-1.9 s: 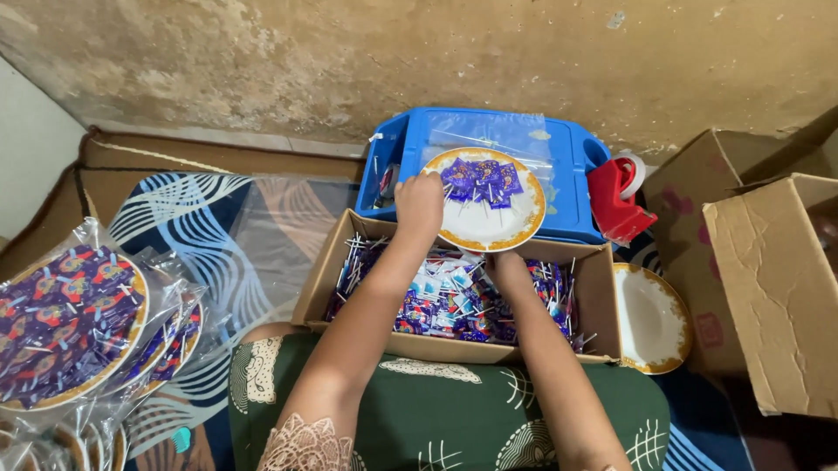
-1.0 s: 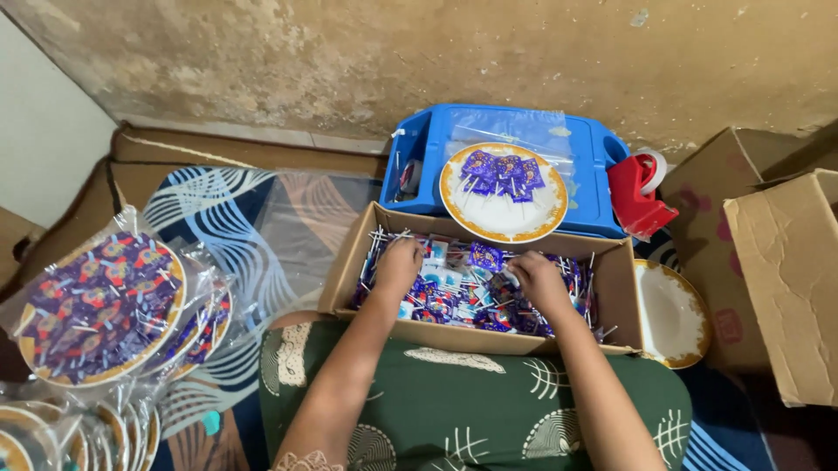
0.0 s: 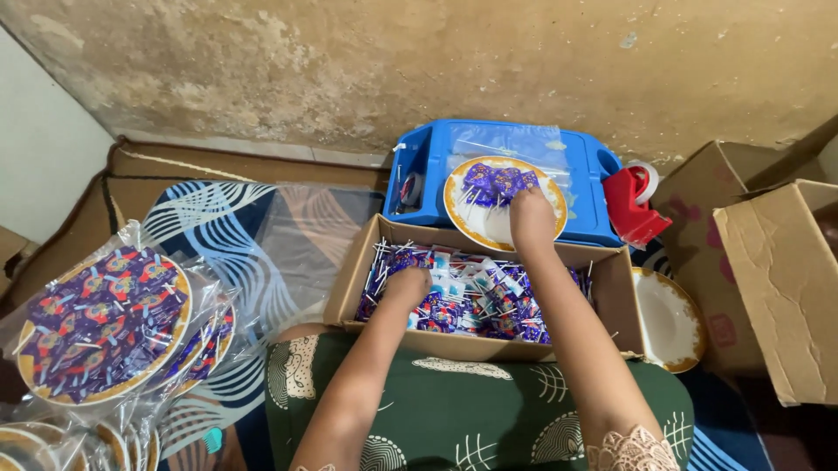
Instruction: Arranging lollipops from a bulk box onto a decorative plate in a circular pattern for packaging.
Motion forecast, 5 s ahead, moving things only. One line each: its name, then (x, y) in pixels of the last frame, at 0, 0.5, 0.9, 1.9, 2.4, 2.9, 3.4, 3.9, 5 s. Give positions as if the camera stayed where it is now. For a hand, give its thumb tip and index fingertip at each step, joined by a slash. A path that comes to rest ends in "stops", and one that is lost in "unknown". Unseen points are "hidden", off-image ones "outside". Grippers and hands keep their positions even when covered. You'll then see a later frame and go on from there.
purple wrapped lollipop: hidden hidden hidden hidden hidden hidden hidden (434, 258) (460, 282)
left hand: (426, 283)/(429, 286) (413, 258)/(415, 253) (430, 271)/(437, 268) (388, 253)/(394, 245) (391, 267)/(395, 267) (402, 261)/(396, 259) (421, 268)/(424, 268) (431, 265)/(424, 260) (425, 285)/(420, 282)
right hand: (518, 201)/(520, 205) (511, 251)/(517, 250) (554, 308)/(549, 304) (560, 294)/(557, 290) (523, 294)/(518, 290) (433, 311)/(435, 302) (442, 302)/(442, 297) (479, 271)/(480, 262) (472, 297)/(474, 297)

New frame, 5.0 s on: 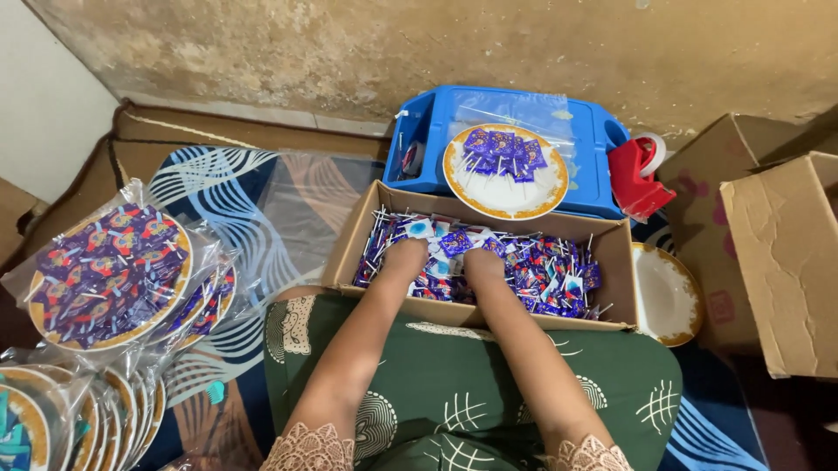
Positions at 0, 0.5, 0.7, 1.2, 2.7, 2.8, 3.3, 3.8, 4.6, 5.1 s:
purple wrapped lollipop: hidden (480, 248) (501, 249) (548, 177) (539, 156) stops
purple wrapped lollipop: hidden hidden hidden hidden hidden hidden (450, 250) (449, 256) (532, 187) (543, 182)
left hand: (425, 255)/(421, 252) (428, 253)/(427, 252) (427, 254)/(428, 253) (427, 256)/(429, 257) (409, 246)/(408, 248) stops
right hand: (472, 268)/(473, 269) (507, 275)/(498, 264) (531, 272)/(521, 265) (560, 200)/(558, 193) (475, 231)/(479, 230) (474, 233)/(478, 230) (470, 251)/(470, 249) (476, 254)/(476, 253) (557, 206)/(560, 202) (568, 199)/(570, 196)

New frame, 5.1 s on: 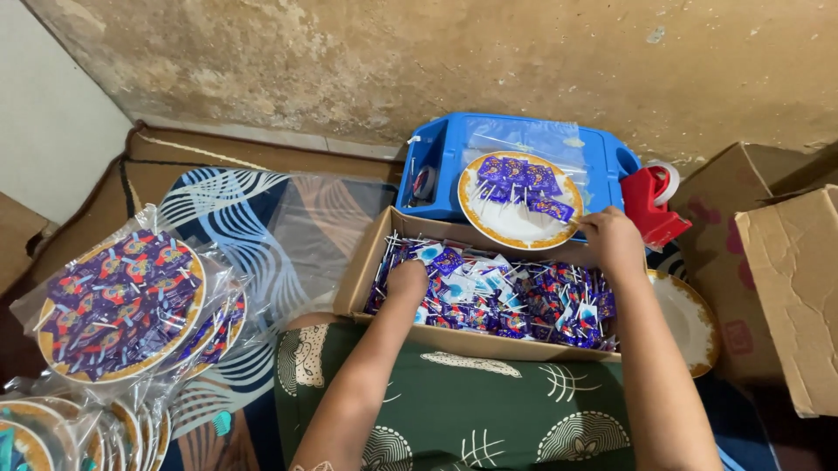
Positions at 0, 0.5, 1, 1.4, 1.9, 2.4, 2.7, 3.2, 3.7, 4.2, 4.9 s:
purple wrapped lollipop: (446, 262) (446, 262) (458, 249) (462, 242) (479, 258) (507, 236) (495, 209) (493, 190) stops
purple wrapped lollipop: (554, 209) (554, 191) (555, 184) stops
purple wrapped lollipop: hidden hidden hidden hidden hidden (511, 302) (509, 293) (509, 288) (507, 285) (506, 276) (549, 243)
left hand: (418, 276)/(420, 279) (418, 276)/(420, 280) (428, 257)/(424, 260) (430, 250)/(427, 255) (444, 262)/(443, 264) (471, 247)/(470, 249) (466, 224)/(462, 227) (477, 190)/(474, 193) (497, 190)/(502, 179) (445, 249)/(451, 240) (449, 282)/(453, 281)
right hand: (580, 227)/(581, 223) (564, 205)/(568, 206) (511, 268)/(521, 278) (507, 259)/(509, 261) (500, 269)/(501, 258) (516, 313)/(510, 303) (510, 311)/(508, 300) (515, 299)/(506, 297) (529, 282)/(525, 271) (518, 306)/(517, 307) (573, 257)/(572, 254)

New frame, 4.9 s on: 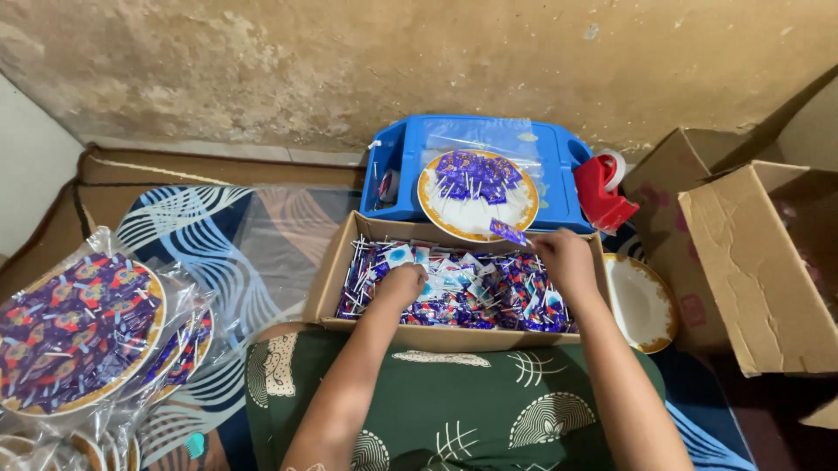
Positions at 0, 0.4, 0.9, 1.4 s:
purple wrapped lollipop: (511, 234) (494, 195) stops
left hand: (420, 280)/(425, 279) (420, 282)/(423, 282) (406, 265)/(406, 268) (409, 248)/(412, 250)
right hand: (533, 246)/(533, 243) (517, 204)/(520, 202) (472, 220)/(471, 219) (468, 259)/(461, 245)

